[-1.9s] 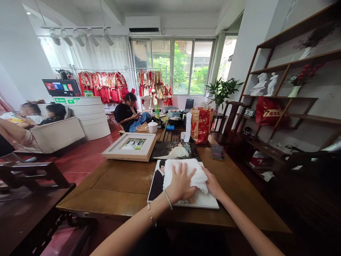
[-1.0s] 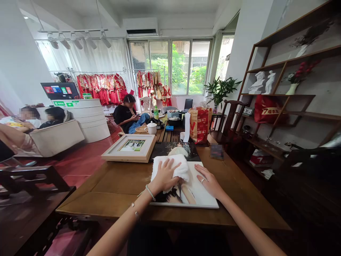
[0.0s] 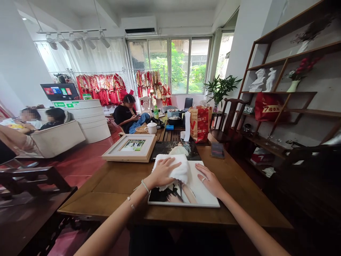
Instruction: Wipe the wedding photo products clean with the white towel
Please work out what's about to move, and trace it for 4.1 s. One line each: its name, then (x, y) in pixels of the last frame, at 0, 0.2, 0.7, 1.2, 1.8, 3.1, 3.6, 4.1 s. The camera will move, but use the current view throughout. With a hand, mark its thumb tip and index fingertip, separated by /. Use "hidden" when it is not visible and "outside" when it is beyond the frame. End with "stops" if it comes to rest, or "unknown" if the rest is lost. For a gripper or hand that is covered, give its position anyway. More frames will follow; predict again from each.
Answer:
white towel: (170, 169) (169, 167) (173, 196) (174, 162) (179, 195) (180, 170) (186, 184) (185, 183)
left hand: (175, 180)/(181, 164) (174, 173)/(178, 164) (173, 215)/(187, 189) (181, 170)/(183, 158) (183, 212)/(195, 185) (187, 179)/(191, 163) (202, 201)/(198, 175) (200, 194)/(195, 172)

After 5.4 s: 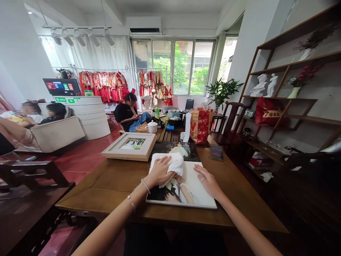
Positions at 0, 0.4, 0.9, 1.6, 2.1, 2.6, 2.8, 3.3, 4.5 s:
white towel: (167, 167) (160, 187) (165, 179) (181, 193) (180, 166) (181, 189) (180, 191) (178, 170) (169, 180)
left hand: (173, 171)/(176, 163) (162, 203)/(175, 183) (169, 189)/(177, 172) (189, 214)/(195, 185) (189, 178)/(191, 162) (192, 212)/(194, 182) (190, 213)/(194, 182) (189, 183)/(187, 163) (178, 197)/(182, 172)

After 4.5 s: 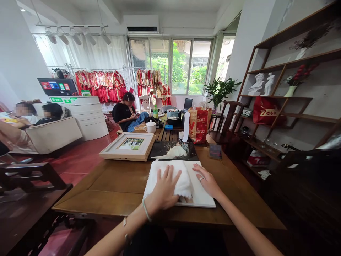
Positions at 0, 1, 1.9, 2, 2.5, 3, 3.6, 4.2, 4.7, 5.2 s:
white towel: (168, 180) (180, 183) (178, 172) (179, 175) (180, 186) (170, 184) (167, 173) (164, 189) (167, 170) (182, 178)
left hand: (178, 197)/(181, 172) (195, 200)/(191, 172) (193, 182)/(186, 162) (195, 190)/(188, 167) (194, 205)/(190, 175) (182, 202)/(183, 174) (173, 184)/(179, 165) (167, 207)/(179, 181) (175, 178)/(179, 163) (194, 193)/(193, 170)

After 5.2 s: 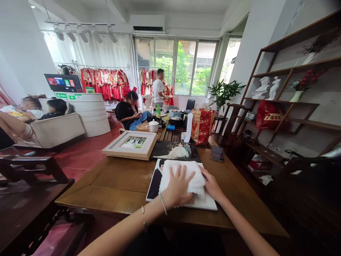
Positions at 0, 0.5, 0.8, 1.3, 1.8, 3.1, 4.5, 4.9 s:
white towel: (182, 178) (186, 185) (188, 190) (180, 187) (169, 178) (182, 186) (170, 179) (169, 170)
left hand: (194, 194)/(194, 171) (204, 204)/(197, 176) (206, 213)/(199, 180) (193, 206)/(190, 176) (178, 192)/(183, 171) (194, 209)/(196, 180) (178, 195)/(184, 174) (177, 180)/(181, 164)

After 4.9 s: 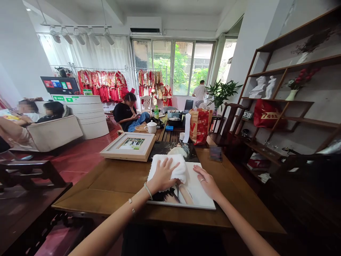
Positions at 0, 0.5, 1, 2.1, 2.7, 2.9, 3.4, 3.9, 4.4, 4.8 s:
white towel: (168, 169) (173, 188) (179, 171) (182, 183) (179, 175) (180, 169) (179, 191) (173, 175) (179, 178) (178, 170)
left hand: (176, 179)/(180, 164) (183, 212)/(189, 182) (189, 183)/(190, 164) (198, 202)/(193, 175) (190, 189)/(191, 169) (189, 181)/(191, 165) (190, 213)/(194, 183) (182, 185)/(185, 168) (189, 193)/(192, 172) (189, 182)/(191, 167)

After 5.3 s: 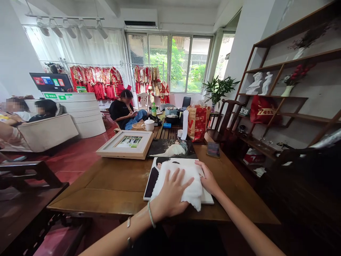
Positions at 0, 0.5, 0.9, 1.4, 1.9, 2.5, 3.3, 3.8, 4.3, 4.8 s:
white towel: (178, 183) (165, 169) (171, 191) (185, 184) (184, 183) (210, 187) (223, 183) stops
wedding portrait board with yellow stand: (178, 180) (178, 180) (178, 180) (178, 180) (178, 180) (178, 180) (178, 180) (173, 177) (199, 161) (191, 173)
left hand: (189, 204)/(194, 178) (173, 177)/(177, 163) (180, 211)/(186, 183) (202, 202)/(198, 174) (198, 201)/(198, 177) (189, 190)/(188, 178) (151, 174)/(147, 169) (149, 168)/(141, 161) (149, 171)/(144, 161) (156, 174)/(156, 166)
right hand: (197, 173)/(194, 165) (197, 172)/(194, 165) (196, 171)/(194, 165) (197, 165)/(194, 161) (200, 164)/(199, 163) (228, 183)/(232, 175) (168, 200)/(166, 175) (167, 195)/(156, 178) (207, 177)/(212, 164) (220, 179)/(221, 169)

